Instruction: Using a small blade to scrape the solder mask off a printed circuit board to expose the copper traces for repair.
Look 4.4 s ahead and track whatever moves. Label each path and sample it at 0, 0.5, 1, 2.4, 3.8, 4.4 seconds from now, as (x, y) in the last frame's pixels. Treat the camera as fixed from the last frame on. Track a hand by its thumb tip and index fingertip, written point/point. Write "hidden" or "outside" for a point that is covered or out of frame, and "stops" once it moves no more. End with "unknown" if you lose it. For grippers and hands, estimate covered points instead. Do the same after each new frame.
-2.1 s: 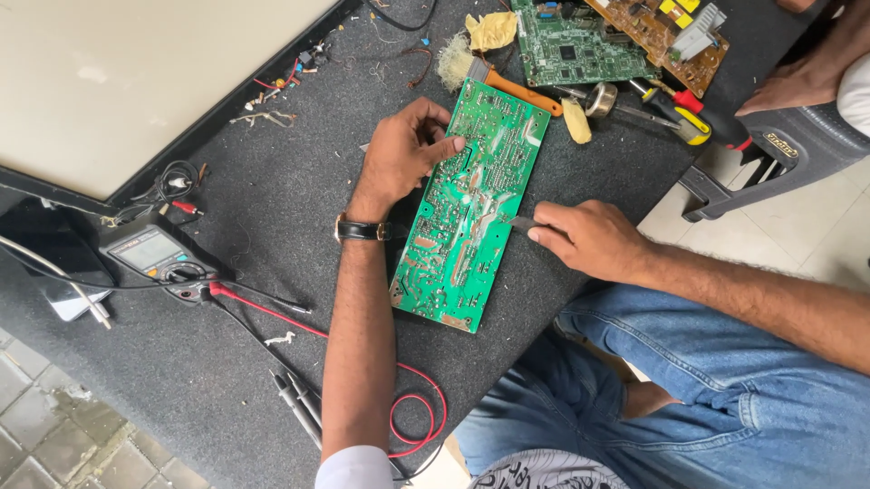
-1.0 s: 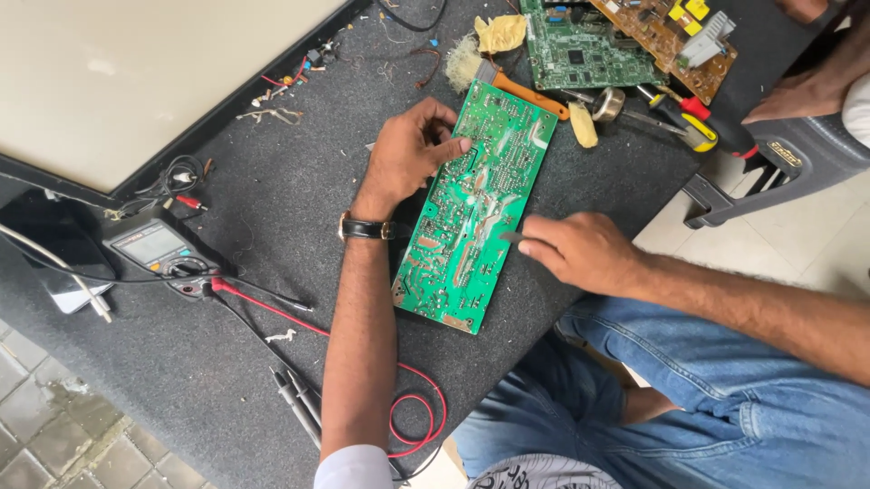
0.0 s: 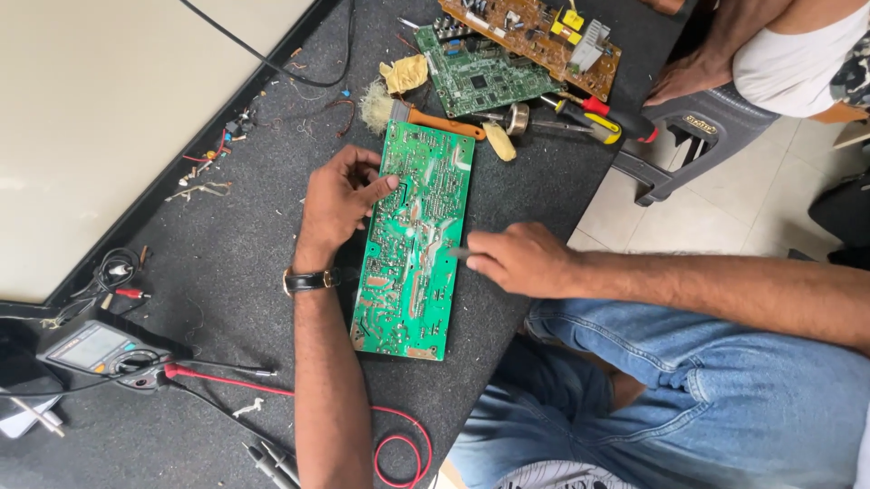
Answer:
small metal blade: (459, 253) (459, 248) (449, 277) (449, 277) (448, 265) (453, 263)

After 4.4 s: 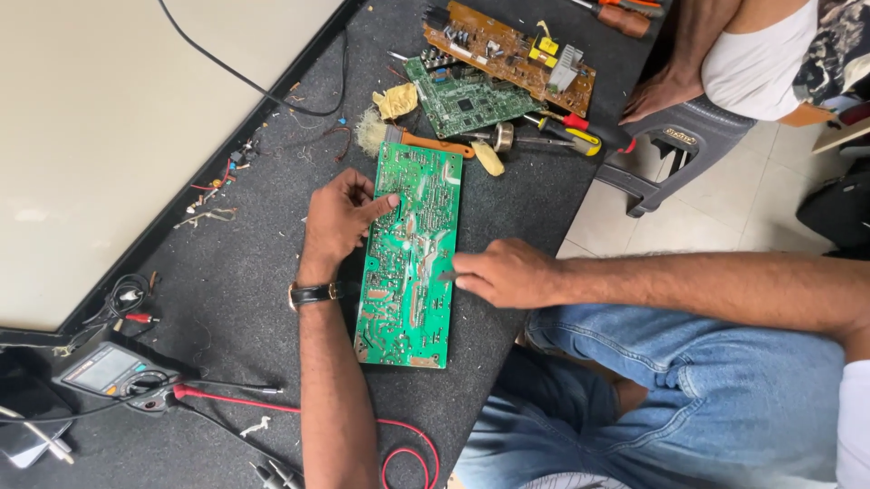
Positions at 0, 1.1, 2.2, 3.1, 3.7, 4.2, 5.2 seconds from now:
small metal blade: (450, 276) (486, 282) (436, 263) (434, 281) (437, 268) (437, 275) (437, 285)
left hand: (399, 200)/(375, 202) (395, 200)/(370, 217) (389, 195)/(355, 209) stops
right hand: (461, 283)/(457, 285) (497, 296)/(504, 298) (443, 262)/(459, 258) (439, 278)/(460, 277) (440, 276)/(464, 276) (442, 280)/(465, 281) (442, 284)/(463, 284)

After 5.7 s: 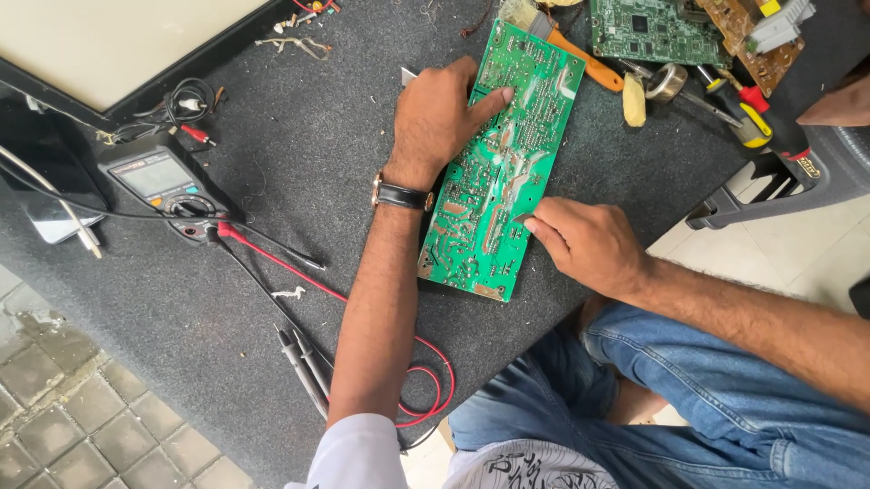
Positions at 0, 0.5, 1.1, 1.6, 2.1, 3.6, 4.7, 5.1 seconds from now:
small metal blade: (523, 219) (523, 221) (529, 202) (527, 209) (529, 206) (528, 206) (520, 224) (527, 201)

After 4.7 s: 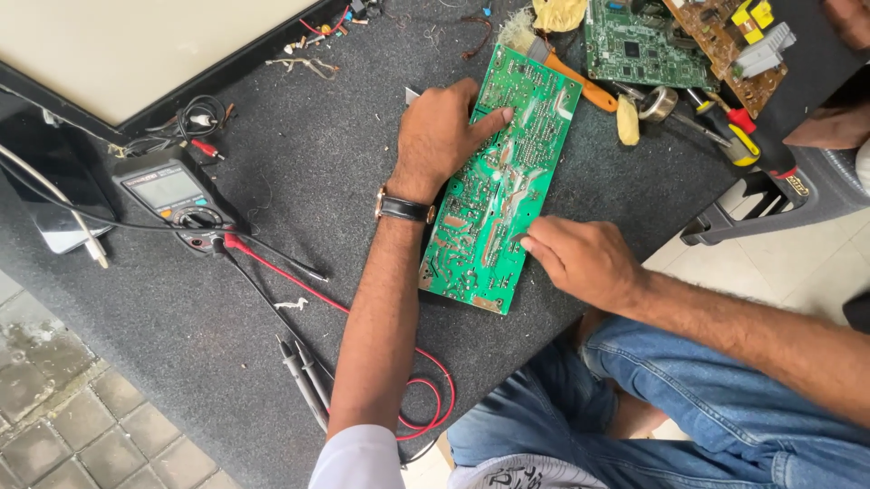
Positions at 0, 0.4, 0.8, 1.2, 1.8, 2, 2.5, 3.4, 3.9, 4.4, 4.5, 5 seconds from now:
long green circuit board: (499, 178) (499, 178) (499, 178) (499, 176) (499, 178) (499, 178) (498, 176) (496, 182) (496, 181) (503, 194) (505, 196) (495, 198)
small metal blade: (519, 238) (526, 216) (518, 233) (520, 224) (518, 230) (523, 226) (520, 224) (533, 259) (584, 243) stops
right hand: (526, 242)/(545, 249) (528, 226)/(550, 236) (526, 231)/(550, 241) (526, 231)/(549, 241) (526, 227)/(551, 238) (529, 226)/(551, 233) (527, 225)/(549, 233) (541, 257)/(557, 264) (594, 254)/(596, 257) (596, 254)/(608, 258) stops

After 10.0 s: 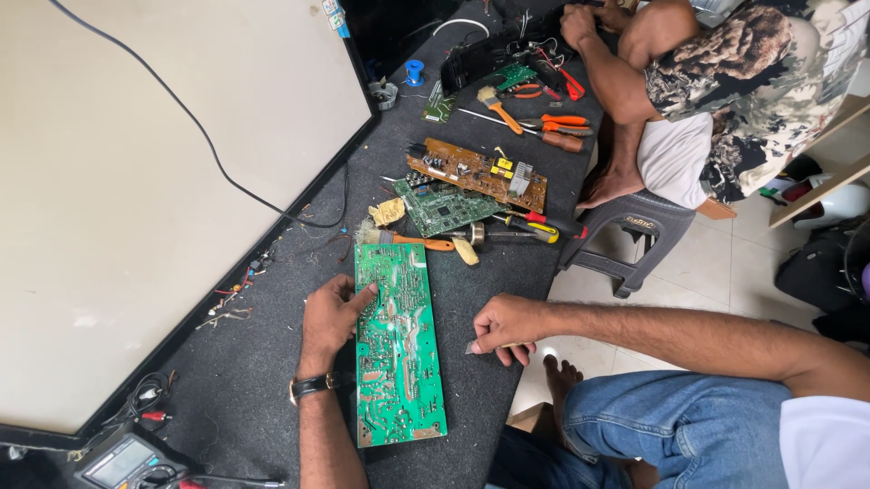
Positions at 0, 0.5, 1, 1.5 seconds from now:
long green circuit board: (398, 344) (398, 343) (398, 337) (371, 300)
left hand: (371, 288)/(360, 297) (372, 288)/(359, 298) (368, 282)/(358, 293) (330, 264)/(318, 285)

